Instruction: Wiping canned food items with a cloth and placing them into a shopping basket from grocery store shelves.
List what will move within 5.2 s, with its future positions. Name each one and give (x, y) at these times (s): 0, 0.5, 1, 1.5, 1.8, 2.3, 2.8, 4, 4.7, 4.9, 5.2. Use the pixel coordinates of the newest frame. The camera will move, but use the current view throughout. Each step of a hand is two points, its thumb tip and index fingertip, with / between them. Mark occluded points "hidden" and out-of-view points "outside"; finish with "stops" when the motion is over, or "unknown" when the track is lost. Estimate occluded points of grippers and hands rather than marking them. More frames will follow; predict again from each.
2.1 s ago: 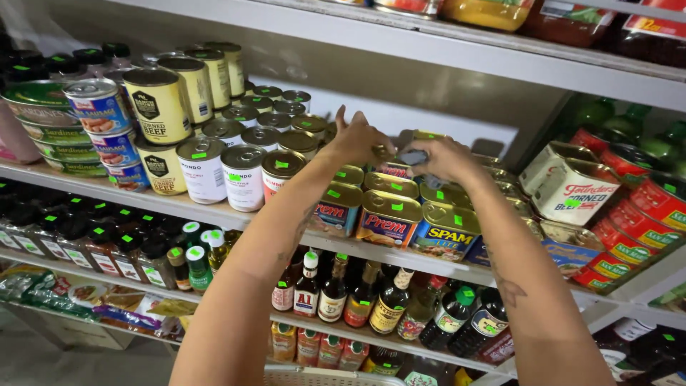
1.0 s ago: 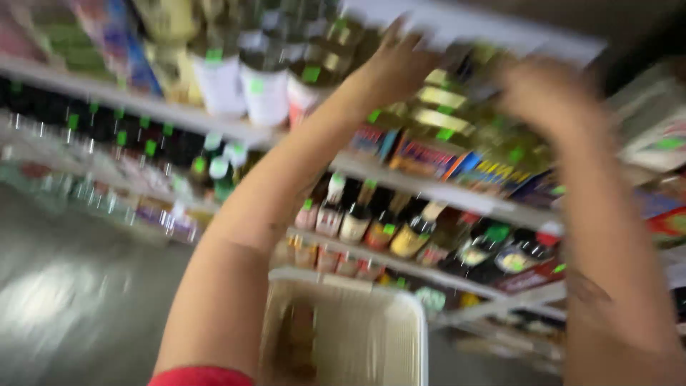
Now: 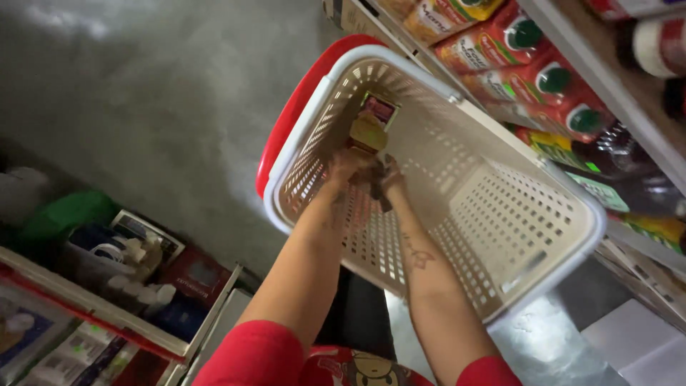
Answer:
gray cloth: (378, 184) (394, 178) (517, 222) (588, 269) (682, 320) outside outside outside outside outside outside
Prem can with gold lid: (362, 169) (376, 170) (427, 194) (520, 257) (558, 262) outside outside outside outside outside outside
left hand: (359, 154)/(355, 152) (375, 176)/(368, 157) (415, 232)/(431, 179) (542, 273)/(535, 237) (570, 267)/(569, 219) outside/(653, 269) outside outside outside outside outside
right hand: (386, 162)/(386, 158) (387, 185)/(399, 163) (473, 231)/(494, 187) (626, 263)/(646, 265) (674, 323)/(683, 293) outside outside outside outside outside outside

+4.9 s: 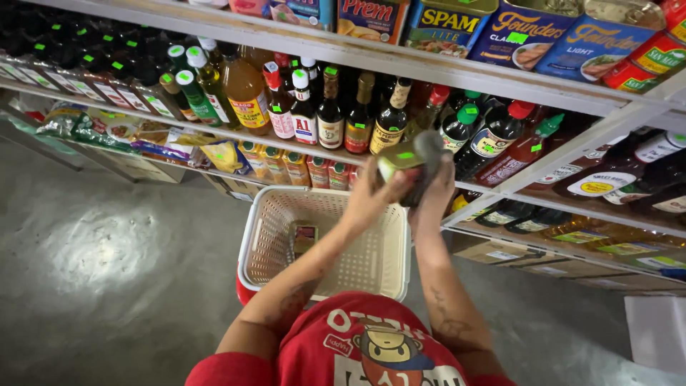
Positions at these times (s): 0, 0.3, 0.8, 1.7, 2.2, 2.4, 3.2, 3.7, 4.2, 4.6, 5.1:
gray cloth: (427, 159) (416, 185) (418, 136) (412, 164) (425, 144) (413, 147) (405, 158) (412, 181) (414, 147) (410, 167) (426, 153)
Prem can with gold lid: (400, 172) (389, 171) (404, 178) (383, 171) (379, 169) (378, 172) (383, 153) (387, 167) (388, 164) (385, 167) (391, 159)
left hand: (406, 176)/(385, 146) (388, 153)/(368, 139) (415, 220)/(394, 143) (350, 147)/(375, 158) (392, 155)/(367, 139) (383, 154)/(370, 145) (369, 143)/(379, 146) (356, 136)/(361, 136) (388, 166)/(368, 134) (364, 148)/(378, 150) (404, 195)/(394, 130)
right hand: (447, 148)/(426, 154) (430, 148)/(412, 145) (423, 138)/(429, 114) (412, 145)/(403, 142) (412, 157)/(419, 140) (409, 154)/(405, 138) (385, 171)/(397, 143) (414, 142)/(428, 134) (413, 149)/(411, 122) (415, 145)/(414, 127) (404, 173)/(413, 152)

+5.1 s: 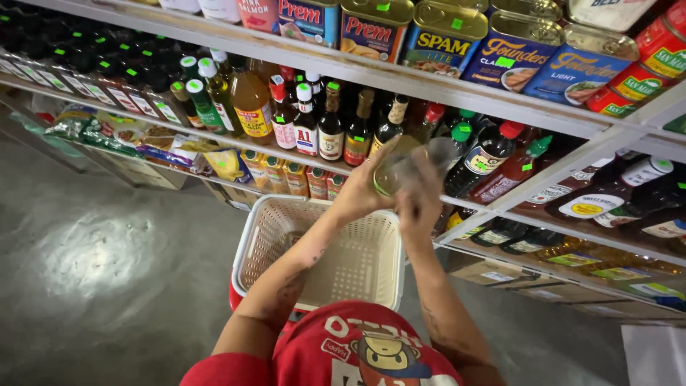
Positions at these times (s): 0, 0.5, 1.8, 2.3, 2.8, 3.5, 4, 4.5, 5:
gray cloth: (427, 163) (412, 166) (407, 150) (412, 128) (449, 84) outside outside outside outside
Prem can with gold lid: (393, 168) (380, 164) (374, 154) (392, 162) (422, 33) outside outside outside outside
left hand: (404, 203)/(397, 140) (366, 145)/(387, 158) (373, 155)/(383, 148) (404, 196)/(393, 143) (412, 87)/(417, 1) outside outside outside outside
right hand: (405, 181)/(414, 162) (392, 181)/(401, 172) (403, 164)/(416, 151) (411, 135)/(408, 133) (435, 73)/outside outside outside outside outside

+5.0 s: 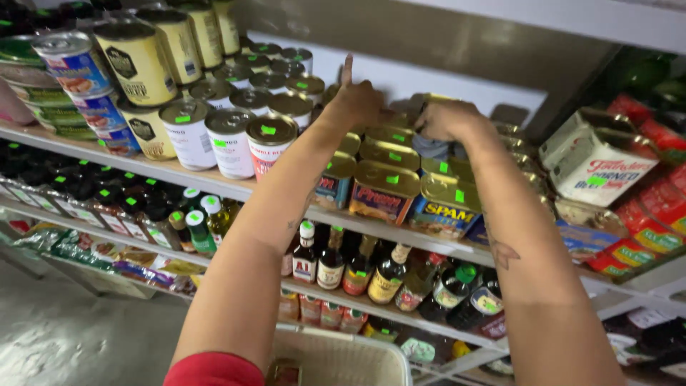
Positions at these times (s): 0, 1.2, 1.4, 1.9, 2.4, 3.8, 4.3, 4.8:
gray cloth: (431, 145) outside outside outside (533, 345) outside outside outside
left hand: (394, 120)/(370, 114) outside outside outside outside/(515, 373) outside outside outside
right hand: (424, 138)/(420, 133) outside outside outside (539, 370)/(555, 344) outside outside outside

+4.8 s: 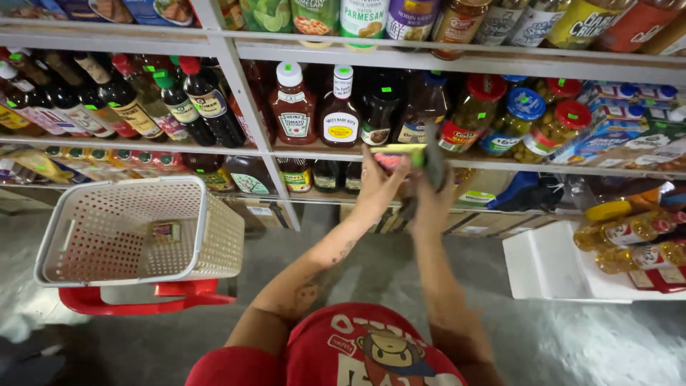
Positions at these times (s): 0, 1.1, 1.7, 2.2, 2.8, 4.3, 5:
gray cloth: (433, 163) (360, 141) (336, 124) (367, 129) (406, 136) (409, 130) (400, 148)
Prem can with gold lid: (400, 160) (329, 156) (322, 147) (341, 143) (385, 159) (391, 161) (380, 156)
left hand: (408, 156)/(370, 140) (323, 136)/(330, 123) (343, 165)/(336, 129) (334, 125)/(338, 121) (396, 191)/(385, 129) (408, 171)/(381, 101) (379, 132)/(377, 105)
right hand: (415, 167)/(447, 159) (362, 141)/(360, 130) (339, 133)/(341, 102) (361, 120)/(362, 110) (408, 147)/(415, 132) (414, 141)/(418, 121) (406, 134)/(400, 121)

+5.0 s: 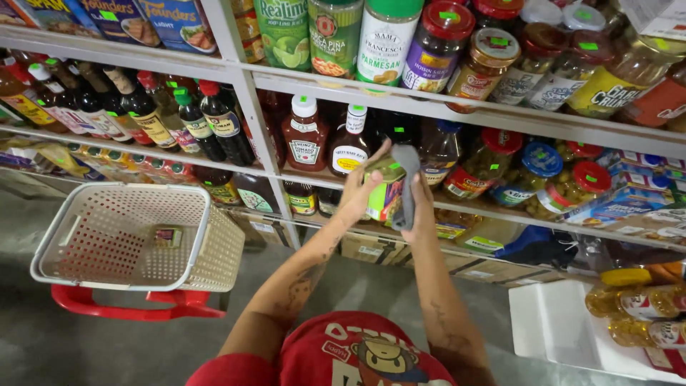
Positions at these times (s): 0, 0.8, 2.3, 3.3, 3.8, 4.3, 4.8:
gray cloth: (406, 184) (324, 158) (195, 116) (70, 97) (133, 124) (43, 78) (86, 73)
Prem can with gold lid: (385, 190) (300, 174) (162, 151) (44, 136) (62, 114) (13, 90) (87, 99)
left hand: (385, 168)/(388, 141) (316, 180)/(300, 162) (141, 137)/(152, 133) outside/(35, 95) (17, 138)/outside (39, 111)/outside (100, 122)/(66, 81)
right hand: (412, 173)/(410, 159) (319, 172)/(329, 142) (197, 132)/(190, 127) (67, 123)/(87, 110) (128, 124)/(149, 121) (32, 98)/(50, 81) (77, 66)/(110, 58)

